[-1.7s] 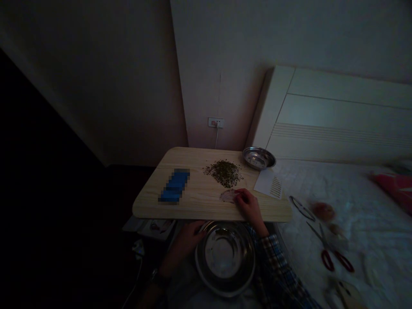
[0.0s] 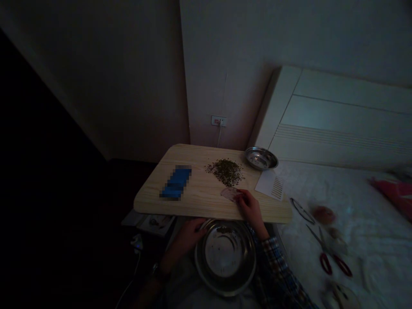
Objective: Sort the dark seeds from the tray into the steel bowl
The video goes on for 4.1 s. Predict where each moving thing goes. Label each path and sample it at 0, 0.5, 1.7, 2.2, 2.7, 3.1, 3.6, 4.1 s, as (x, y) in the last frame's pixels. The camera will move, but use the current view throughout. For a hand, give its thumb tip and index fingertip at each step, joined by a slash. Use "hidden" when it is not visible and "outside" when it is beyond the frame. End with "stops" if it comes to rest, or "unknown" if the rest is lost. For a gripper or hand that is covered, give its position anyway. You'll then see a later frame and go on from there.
clear semicircular plastic scraper: (230, 193) (229, 194) (225, 199) (226, 209) (237, 191) (238, 191) (232, 193) (237, 191)
right hand: (241, 198)/(238, 191) (240, 198)/(237, 191) (237, 201)/(233, 195) (237, 205)/(231, 202) (248, 196)/(246, 190) (249, 196)/(246, 190) (244, 198)/(241, 191) (248, 197)/(245, 190)

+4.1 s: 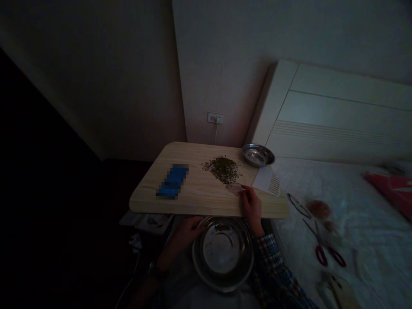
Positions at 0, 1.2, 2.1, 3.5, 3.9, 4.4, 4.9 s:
clear semicircular plastic scraper: (235, 188) (238, 187) (236, 188) (228, 192) (225, 191) (225, 193) (225, 194)
right hand: (245, 193)/(243, 187) (247, 193)/(246, 186) (245, 193)/(243, 186) (240, 196)/(237, 189) (237, 195)/(233, 189) stops

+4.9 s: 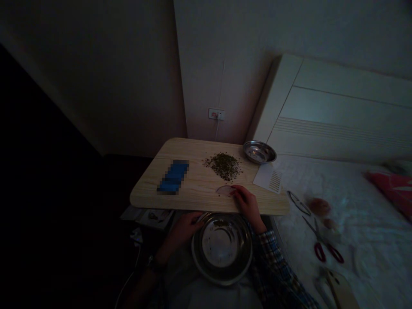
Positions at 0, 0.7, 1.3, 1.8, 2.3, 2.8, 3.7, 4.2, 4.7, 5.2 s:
clear semicircular plastic scraper: (225, 191) (225, 191) (225, 192) (225, 192) (225, 193) (227, 191) (235, 185) (234, 186) (234, 185) (236, 184)
right hand: (237, 193)/(232, 187) (237, 194)/(232, 188) (237, 194)/(233, 189) (237, 195)/(232, 189) (237, 195)/(232, 189) (239, 193)/(235, 188) (245, 190)/(242, 184) stops

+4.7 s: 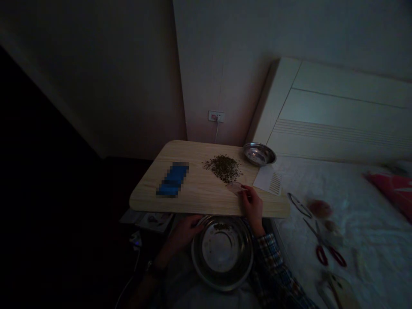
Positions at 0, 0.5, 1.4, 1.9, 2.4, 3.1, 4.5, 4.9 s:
clear semicircular plastic scraper: (234, 187) (236, 186) (233, 186) (231, 187) (229, 188) (226, 190) (224, 197) (224, 196)
right hand: (245, 193)/(243, 187) (245, 192)/(244, 186) (244, 192)/(241, 186) (242, 192)/(240, 186) (240, 193)/(238, 186) (238, 194)/(235, 188) (236, 198)/(232, 193) (236, 198)/(232, 193)

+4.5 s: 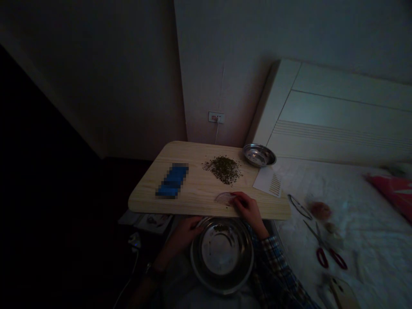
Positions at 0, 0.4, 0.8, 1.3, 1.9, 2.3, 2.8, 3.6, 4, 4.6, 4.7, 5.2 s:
clear semicircular plastic scraper: (224, 198) (224, 198) (224, 198) (226, 196) (240, 187) (241, 186) (239, 188) (239, 188) (239, 189) (237, 189) stops
right hand: (236, 200)/(232, 194) (236, 200)/(232, 194) (236, 200)/(232, 194) (239, 198)/(235, 192) (249, 193)/(248, 187) (250, 193)/(249, 187) (248, 194)/(247, 188) (249, 195)/(247, 188) (249, 195)/(247, 188) (247, 196)/(245, 189) stops

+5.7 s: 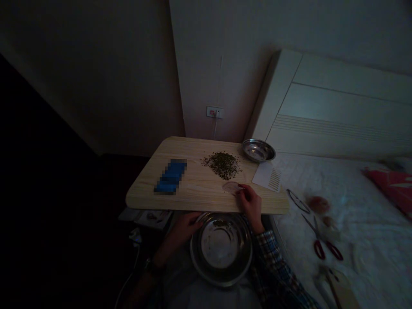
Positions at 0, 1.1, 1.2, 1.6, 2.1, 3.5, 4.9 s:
clear semicircular plastic scraper: (231, 187) (222, 202) (224, 200) (230, 189) (236, 185) stops
right hand: (242, 192)/(239, 186) (233, 200)/(229, 197) (234, 198)/(231, 195) (241, 192)/(238, 188) (246, 190)/(244, 185) stops

